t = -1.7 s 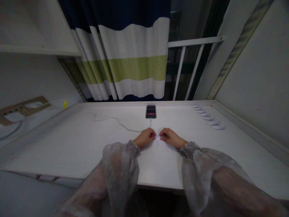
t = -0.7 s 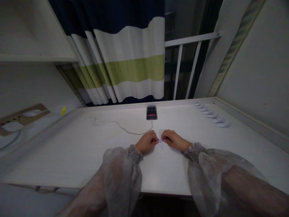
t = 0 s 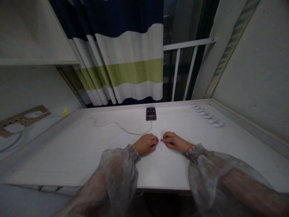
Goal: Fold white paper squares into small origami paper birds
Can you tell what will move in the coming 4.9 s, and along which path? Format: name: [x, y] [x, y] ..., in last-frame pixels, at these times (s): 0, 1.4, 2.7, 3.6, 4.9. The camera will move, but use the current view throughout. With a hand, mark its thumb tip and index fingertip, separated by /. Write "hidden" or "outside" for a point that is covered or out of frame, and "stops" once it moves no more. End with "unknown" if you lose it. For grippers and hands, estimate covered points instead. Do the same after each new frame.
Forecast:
folded white origami paper: [160, 143] [159, 143] [159, 142] [159, 142] [158, 137]
left hand: [156, 146]/[159, 145] [157, 147]/[159, 144] [158, 148]/[160, 143] [157, 143]/[157, 146] [160, 136]/[153, 129]
right hand: [165, 144]/[160, 143] [163, 146]/[159, 144] [163, 146]/[159, 143] [159, 143]/[159, 143] [160, 134]/[161, 128]

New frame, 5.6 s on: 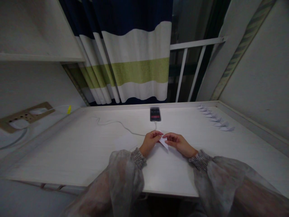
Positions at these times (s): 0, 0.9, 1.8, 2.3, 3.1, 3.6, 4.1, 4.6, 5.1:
folded white origami paper: [163, 141] [166, 141] [163, 141] [163, 142] [168, 143] stops
left hand: [163, 136]/[162, 135] [163, 143]/[165, 134] [160, 140]/[163, 136] [162, 141]/[164, 139] [165, 138]/[167, 139] [166, 138]/[169, 140] [168, 141]/[169, 143] [167, 139]/[169, 142] [168, 142]/[169, 142]
right hand: [165, 141]/[163, 138] [168, 140]/[167, 137] [170, 146]/[164, 144] [170, 144]/[165, 143] [168, 141]/[166, 142] [167, 141]/[168, 141] [167, 139]/[169, 141] stops

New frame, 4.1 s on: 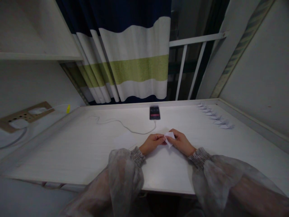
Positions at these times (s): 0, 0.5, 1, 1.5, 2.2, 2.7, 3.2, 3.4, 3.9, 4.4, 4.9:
folded white origami paper: [169, 139] [170, 139] [169, 140] [169, 143] [168, 145] [168, 145] [169, 144] [167, 145] [168, 146] [168, 145] [167, 143]
left hand: [167, 139]/[168, 141] [166, 137]/[168, 140] [167, 140]/[168, 140] [169, 143]/[170, 143] [168, 144]/[167, 144] [168, 144]/[167, 143] [168, 145]/[168, 144] [167, 143]/[167, 142] [167, 145]/[167, 144] [168, 145]/[167, 144] [168, 142]/[164, 136]
right hand: [166, 137]/[168, 139] [166, 137]/[168, 138] [167, 136]/[168, 138] [168, 136]/[168, 137] [166, 136]/[166, 139] [167, 134]/[164, 138] [171, 129]/[167, 133] [165, 136]/[166, 138] [165, 137]/[166, 141] [166, 134]/[165, 139] [167, 133]/[166, 138]

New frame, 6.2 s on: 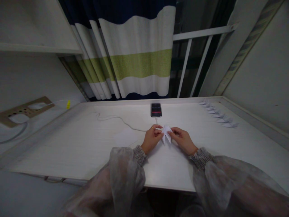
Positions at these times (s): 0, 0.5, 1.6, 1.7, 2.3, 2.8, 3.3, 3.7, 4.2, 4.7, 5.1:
left hand: [164, 134]/[162, 129] [165, 136]/[163, 133] [165, 135]/[165, 134] [164, 135]/[164, 134] [165, 134]/[164, 135] [168, 136]/[164, 132] [167, 132]/[165, 134] [164, 130]/[164, 134] [165, 131]/[163, 131] [163, 129]/[163, 133] [168, 138]/[165, 130]
right hand: [168, 132]/[167, 133] [167, 136]/[165, 136] [168, 135]/[165, 136] [168, 136]/[164, 137] [168, 133]/[165, 137] [166, 135]/[165, 134] [166, 134]/[166, 136] [166, 134]/[166, 136] [165, 135]/[167, 136] stops

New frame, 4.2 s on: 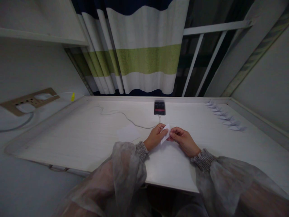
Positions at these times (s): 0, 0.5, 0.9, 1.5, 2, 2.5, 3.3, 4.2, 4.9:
folded white origami paper: [166, 134] [166, 135] [167, 135] [168, 139] [168, 139] [169, 141] [169, 142] [169, 140] [169, 137]
left hand: [169, 130]/[167, 130] [167, 127]/[167, 132] [172, 137]/[169, 129] [172, 143]/[170, 131] [174, 143]/[170, 132] [175, 140]/[171, 140] [175, 145]/[172, 145] [174, 142]/[171, 140] [173, 139]/[167, 130]

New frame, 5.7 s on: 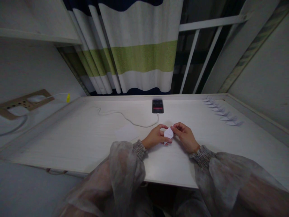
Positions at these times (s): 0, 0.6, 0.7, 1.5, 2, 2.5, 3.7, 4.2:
folded white origami paper: [168, 134] [168, 131] [168, 131] [170, 131] [169, 130] [166, 138] stops
left hand: [172, 141]/[167, 130] [172, 139]/[166, 127] [172, 140]/[166, 127] [172, 142]/[168, 128] [171, 137]/[168, 125] [171, 134]/[167, 134] [170, 132]/[165, 135] [169, 131]/[163, 134]
right hand: [171, 127]/[173, 130] [167, 130]/[172, 136] [167, 130]/[173, 136] [170, 128]/[176, 135] [169, 129]/[174, 136] [164, 136]/[169, 140] [164, 137]/[169, 140] [165, 134]/[167, 140]

